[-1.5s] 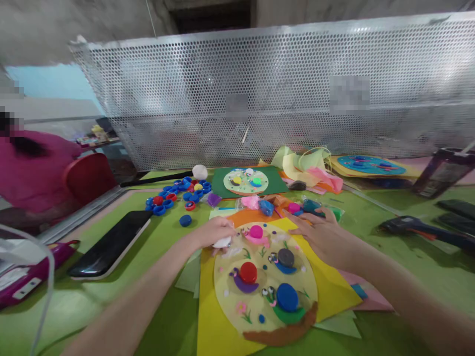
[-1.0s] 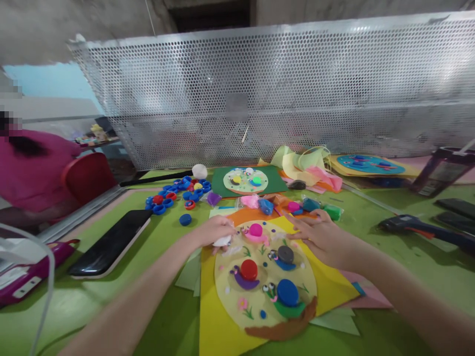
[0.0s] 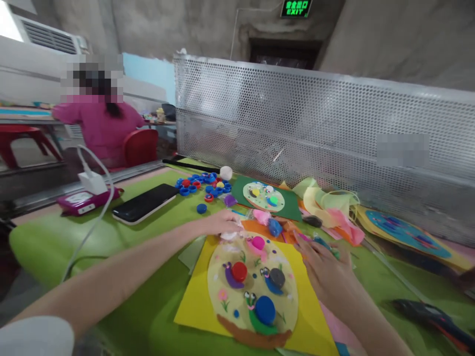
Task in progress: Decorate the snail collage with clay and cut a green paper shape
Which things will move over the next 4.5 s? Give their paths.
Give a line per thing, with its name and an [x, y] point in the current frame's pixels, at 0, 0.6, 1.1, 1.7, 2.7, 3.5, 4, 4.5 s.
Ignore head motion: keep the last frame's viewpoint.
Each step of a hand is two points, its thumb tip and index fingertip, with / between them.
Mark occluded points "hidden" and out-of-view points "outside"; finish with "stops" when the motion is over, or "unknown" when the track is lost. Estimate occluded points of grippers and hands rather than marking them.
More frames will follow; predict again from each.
small plastic bag of white clay: [230, 234] [247, 245] [257, 259] hidden [258, 259] [255, 257] [256, 262] [249, 241]
left hand: [244, 229]/[238, 232] [254, 266]/[257, 245] [253, 268]/[258, 245] [264, 275]/[259, 257] [255, 270]/[267, 250] [259, 266]/[266, 240] [264, 271]/[270, 244] [261, 248]/[258, 220]
right hand: [311, 259]/[292, 241] [269, 249]/[260, 248] [261, 252]/[261, 255] [262, 259]/[258, 267] [263, 260]/[259, 263] [266, 257]/[260, 255] [268, 259]/[263, 265] [279, 247]/[283, 243]

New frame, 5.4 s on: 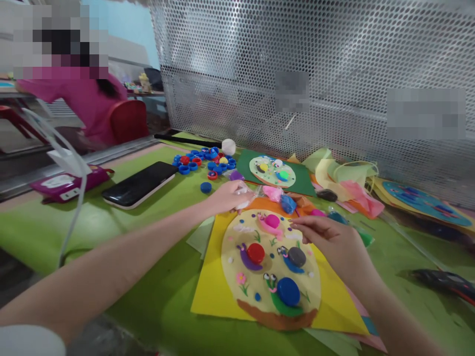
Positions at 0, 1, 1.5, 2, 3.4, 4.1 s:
snail collage on yellow paper: [272, 268] [270, 259] [269, 255] stops
right hand: [297, 226]/[292, 225] [249, 214]/[242, 199] [257, 217]/[246, 205] [257, 224]/[241, 209] [261, 222]/[251, 196] [267, 223]/[245, 203]

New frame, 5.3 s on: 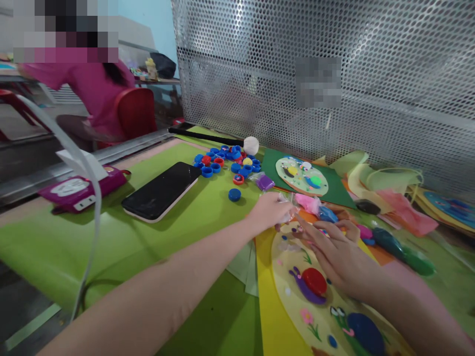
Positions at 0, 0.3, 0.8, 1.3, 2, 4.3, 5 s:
small plastic bag of white clay: [287, 208] [287, 208] [287, 209] [288, 208] [285, 210] [297, 203] [350, 278]
snail collage on yellow paper: [333, 290] [333, 290] [333, 290] [333, 290] [333, 290] [308, 286] [315, 290]
left hand: [294, 208]/[290, 215] [291, 208]/[290, 216] [293, 209]/[288, 215] [295, 208]/[289, 216] [291, 208]/[290, 215] [313, 215]/[299, 200] [355, 296]/[357, 269]
right hand: [319, 246]/[300, 218] [319, 246]/[300, 217] [332, 252]/[298, 228] [338, 253]/[305, 238] [325, 246]/[303, 216] [390, 264]/[372, 252] [390, 290]/[379, 288]

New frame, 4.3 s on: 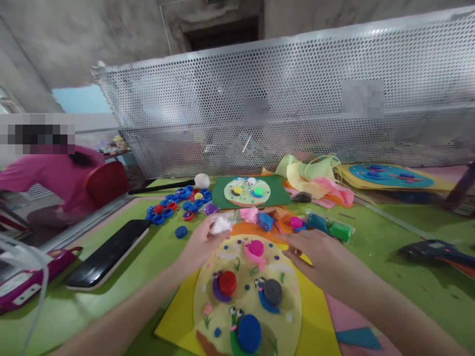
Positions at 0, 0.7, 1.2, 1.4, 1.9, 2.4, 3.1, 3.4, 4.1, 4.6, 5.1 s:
small plastic bag of white clay: [220, 225] [249, 277] [255, 292] [255, 293] [254, 289] [255, 291] [255, 293] [256, 292] [255, 290] [236, 244] [222, 241]
snail collage on yellow paper: [247, 299] [249, 301] [249, 301] [249, 301] [249, 301] [249, 301] [249, 301] [249, 301] [249, 301] [249, 301] [257, 309]
left hand: [230, 231]/[227, 221] [255, 292]/[262, 266] [249, 296]/[268, 253] [249, 293]/[267, 253] [251, 286]/[265, 254] [253, 286]/[265, 253] [243, 286]/[265, 262] [239, 281]/[263, 258] [237, 275]/[265, 259] [224, 242]/[238, 222] [230, 237]/[229, 241]
right hand: [288, 251]/[279, 245] [272, 275]/[264, 277] [265, 285]/[270, 294] [269, 285]/[276, 297] [266, 283]/[277, 298] [271, 281]/[277, 291] [264, 289]/[267, 294] [265, 284]/[270, 296] [253, 283]/[256, 289] [263, 251]/[259, 254] [240, 245]/[248, 256]

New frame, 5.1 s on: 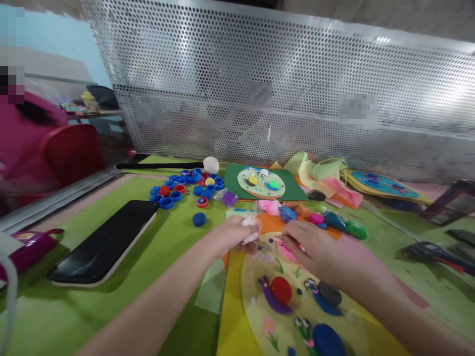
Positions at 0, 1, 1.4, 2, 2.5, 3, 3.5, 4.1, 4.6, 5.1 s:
small plastic bag of white clay: [251, 229] [251, 228] [252, 229] [251, 229] [251, 229] [250, 228] [277, 237] [283, 244] [285, 251] [286, 254]
snail collage on yellow paper: [301, 300] [310, 312] stops
left hand: [261, 226]/[259, 230] [260, 234]/[259, 236] [261, 234]/[258, 236] [261, 233]/[259, 235] [262, 234]/[258, 235] [264, 233]/[260, 233] [295, 244]/[286, 248] [305, 258]/[294, 254] [304, 268]/[297, 256] [303, 264]/[296, 260]
right hand: [282, 235]/[287, 247] [278, 253]/[261, 242] [287, 255]/[264, 240] [289, 257]/[263, 239] [291, 258]/[267, 243] [302, 243]/[287, 225] [306, 236]/[297, 235] [307, 247]/[304, 249] [303, 256]/[300, 253] [300, 253]/[298, 257]

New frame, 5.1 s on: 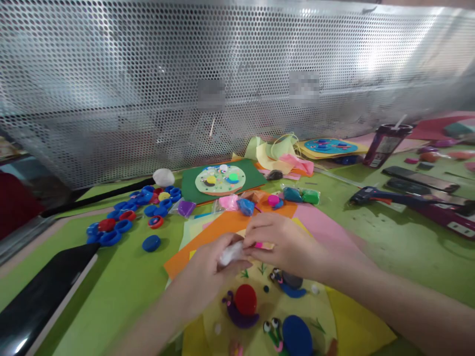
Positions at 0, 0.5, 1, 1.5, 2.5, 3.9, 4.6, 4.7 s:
small plastic bag of white clay: [233, 254] [233, 254] [234, 260] [207, 228] [202, 240] stops
left hand: [248, 259]/[246, 256] [250, 261]/[246, 254] [247, 260]/[245, 258] [222, 227]/[217, 228] [222, 236]/[215, 236] stops
right hand: [245, 249]/[244, 253] [246, 252]/[245, 252] [245, 259]/[247, 262] [247, 233]/[246, 241] [244, 234]/[251, 245] [248, 222]/[241, 231] [248, 222]/[244, 236] [249, 217]/[245, 235]

